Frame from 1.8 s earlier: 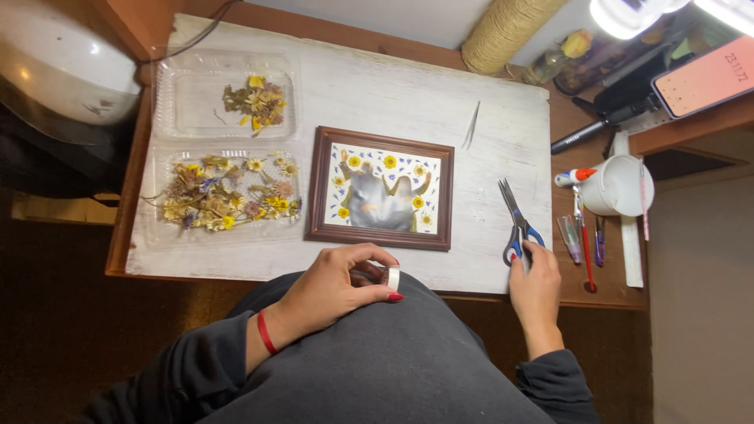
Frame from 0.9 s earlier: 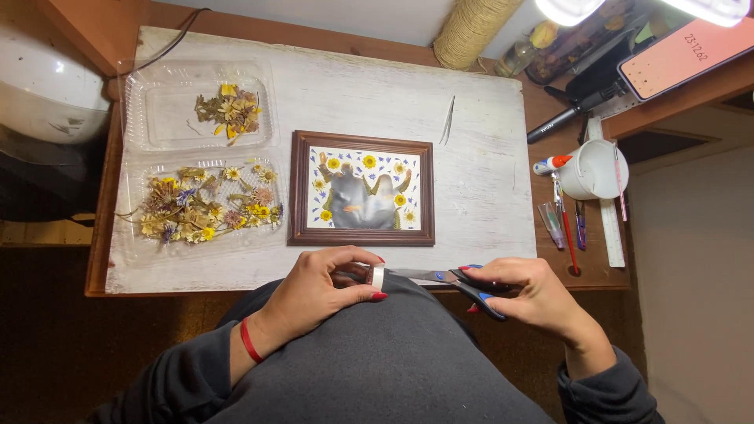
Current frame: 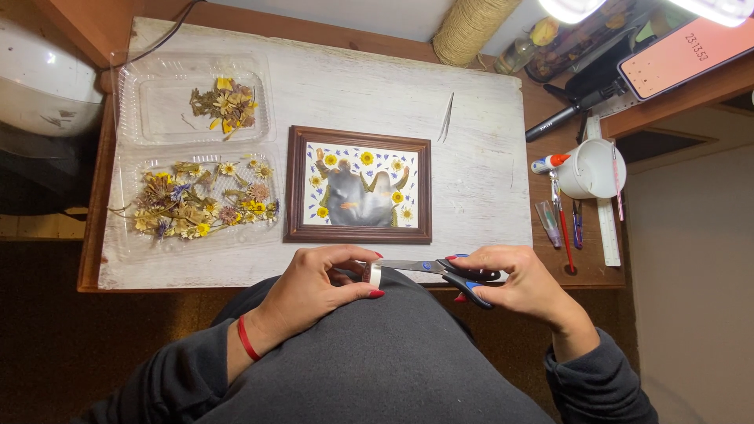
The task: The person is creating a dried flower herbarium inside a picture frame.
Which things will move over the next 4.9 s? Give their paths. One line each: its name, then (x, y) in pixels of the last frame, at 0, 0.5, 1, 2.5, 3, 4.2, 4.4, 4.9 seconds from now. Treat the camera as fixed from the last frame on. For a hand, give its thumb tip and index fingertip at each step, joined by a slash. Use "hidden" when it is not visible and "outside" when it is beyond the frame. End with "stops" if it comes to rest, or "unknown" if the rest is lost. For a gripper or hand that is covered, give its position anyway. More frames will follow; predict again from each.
blue-handled scissors: (434, 267) (431, 266) (431, 265) (429, 266) (428, 266) (447, 249) (485, 210) (503, 212)
small white tape roll: (372, 276) (372, 276) (373, 277) (372, 279) (372, 278) (372, 263) (370, 242) (349, 95)
left hand: (375, 292)/(380, 260) (375, 293)/(380, 260) (376, 291)/(383, 261) (376, 293)/(385, 262) (376, 292)/(383, 267) (375, 280)/(383, 247) (370, 259)/(380, 214) (361, 108)/(366, 77)
right hand: (474, 293)/(452, 258) (470, 292)/(451, 256) (472, 290)/(451, 256) (464, 293)/(444, 257) (463, 291)/(442, 257) (454, 284)/(438, 238) (484, 240)/(500, 206) (490, 238)/(516, 214)

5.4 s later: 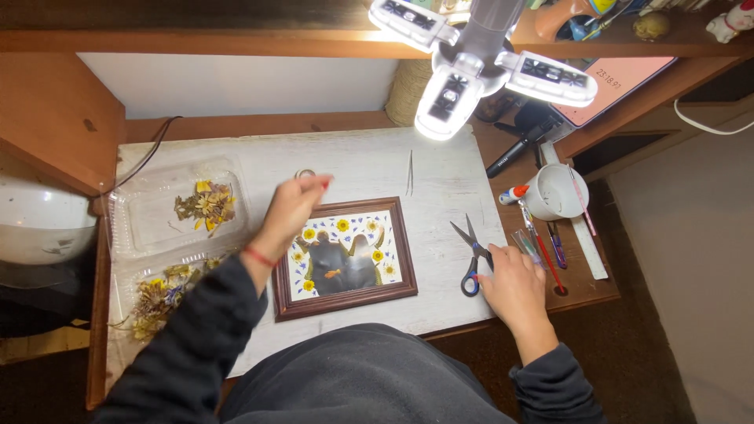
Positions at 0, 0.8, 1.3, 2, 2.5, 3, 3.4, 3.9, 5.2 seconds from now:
left hand: (324, 189)/(330, 178) (334, 334)/(378, 319) (332, 331)/(376, 320) (331, 331)/(372, 318) (333, 326)/(373, 307) (337, 318)/(375, 294) (317, 303)/(377, 291) (322, 319)/(380, 295) (257, 278)/(378, 306)
right hand: (479, 279)/(492, 247) (383, 336)/(397, 324) (383, 338)/(388, 327) (379, 335)/(383, 325) (390, 317)/(410, 297) (402, 299)/(413, 287) (390, 301)/(408, 290) (400, 293)/(410, 290) (393, 321)/(402, 316)

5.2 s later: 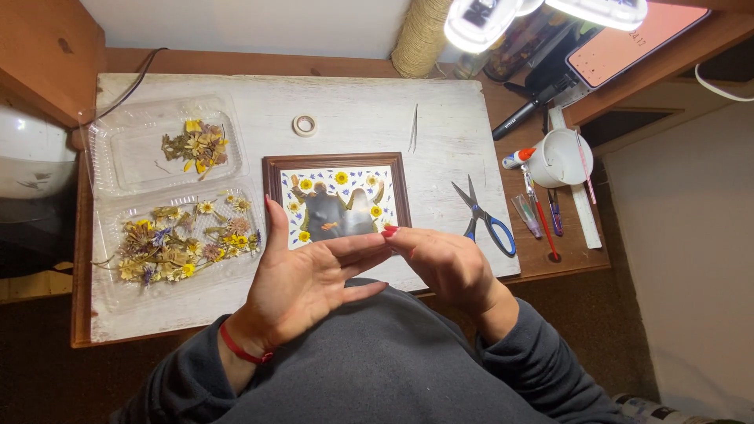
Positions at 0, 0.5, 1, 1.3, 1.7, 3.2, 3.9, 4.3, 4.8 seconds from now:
metal tweezers: (413, 127) (413, 127) (413, 127) (413, 127) (413, 127) (401, 102) (404, 134) (397, 133) (390, 130)
left hand: (262, 200)/(386, 239) (262, 203)/(386, 243) (265, 205)/(385, 245) (267, 206)/(385, 241) (261, 203)/(376, 230) (242, 175)/(320, 181) (258, 176)/(330, 183) (255, 180)/(325, 184) (254, 182)/(325, 186)
right hand: (402, 253)/(413, 245) (404, 257)/(411, 252) (404, 260)/(400, 254) (396, 255)/(399, 249) (440, 219)/(452, 219) (408, 127)/(419, 131) (403, 153)/(401, 153) (397, 150)/(401, 161) (390, 149)/(397, 160)

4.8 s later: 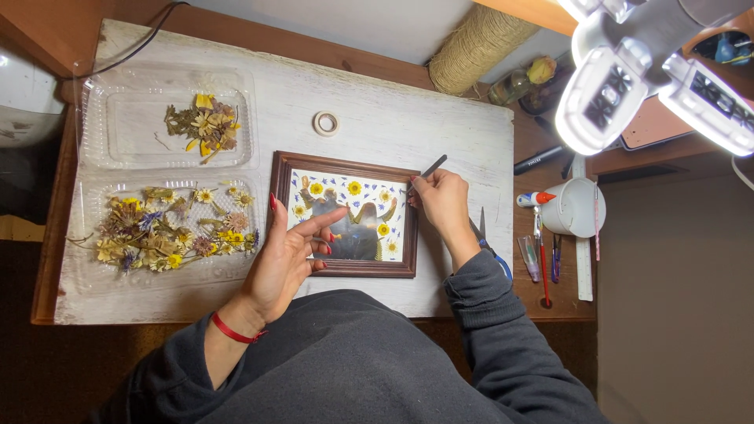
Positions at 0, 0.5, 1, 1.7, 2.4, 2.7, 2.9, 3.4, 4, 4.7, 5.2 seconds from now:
metal tweezers: (426, 173) (428, 175) (419, 179) (431, 180) (456, 165) (434, 199) (419, 212) (419, 224) (422, 226) (419, 226) (449, 202)
tiny blue petal: hidden hidden hidden (412, 187) (429, 163) stops
left hand: (274, 206)/(345, 216) (270, 205)/(344, 217) (270, 205)/(344, 215) (271, 205)/(343, 214) (269, 206)/(343, 216) (259, 199)/(350, 203) (258, 202)/(362, 209) (251, 206)/(363, 218) (256, 208)/(363, 218) (258, 207)/(366, 220) (270, 209)/(359, 212)
right hand: (414, 177)/(418, 190) (419, 176)/(423, 190) (410, 184)/(416, 196) (424, 177)/(426, 190) (449, 161)/(452, 169) (425, 197)/(422, 193) (404, 210)/(401, 204) (399, 220)/(400, 212) (400, 219)/(401, 215) (398, 220)/(400, 216) (431, 196)/(433, 196)

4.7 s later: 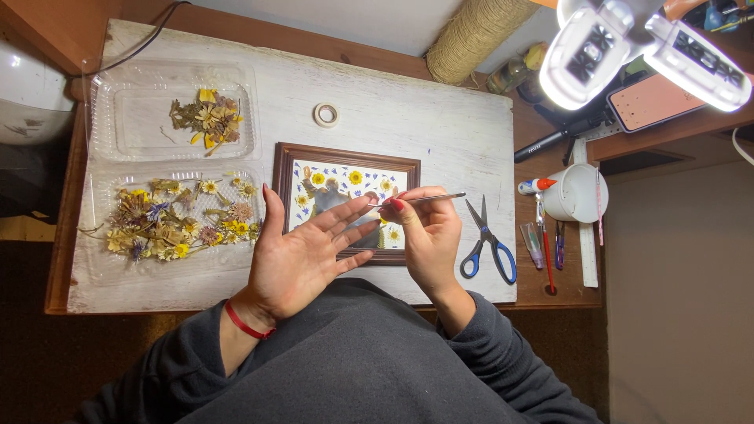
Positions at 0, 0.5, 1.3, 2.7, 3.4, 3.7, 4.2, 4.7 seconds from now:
metal tweezers: (419, 199) (450, 178) (429, 151) (429, 153) (426, 158) (426, 160) (438, 158) (466, 151)
left hand: (261, 189)/(368, 202) (274, 192)/(361, 196) (391, 212)/(391, 185) (403, 233)/(398, 182) (406, 237)/(389, 186) (405, 236)/(390, 184) (403, 235)/(392, 184) (389, 223)/(381, 186)
right hand: (399, 202)/(401, 198) (432, 180)/(434, 179) (417, 163)/(427, 151) (416, 164)/(428, 157) (413, 167)/(429, 164) (417, 166)/(428, 164) (420, 167)/(430, 166) (453, 152)/(462, 157)

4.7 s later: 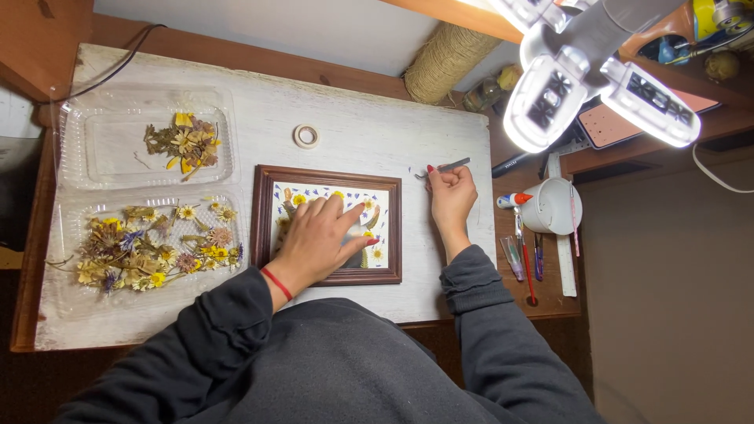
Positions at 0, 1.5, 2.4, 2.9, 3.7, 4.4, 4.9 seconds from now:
metal tweezers: (443, 168) (447, 168) (389, 235) (396, 234) (400, 225) (420, 199) (414, 189)
tiny blue petal: (409, 168) (419, 176) (364, 246) (368, 251) (368, 251) (390, 211) (385, 201)
left hand: (370, 243)/(361, 207) (325, 251)/(315, 222) (345, 233)/(360, 243) (346, 236)/(360, 244) (345, 240)/(362, 249) (348, 232)/(359, 236) (367, 218)/(373, 205)
right hand: (431, 170)/(439, 175) (432, 169)/(439, 170) (376, 242)/(380, 235) (378, 245)/(385, 236) (390, 231)/(391, 227) (406, 202)/(412, 200) (402, 192)/(412, 187)

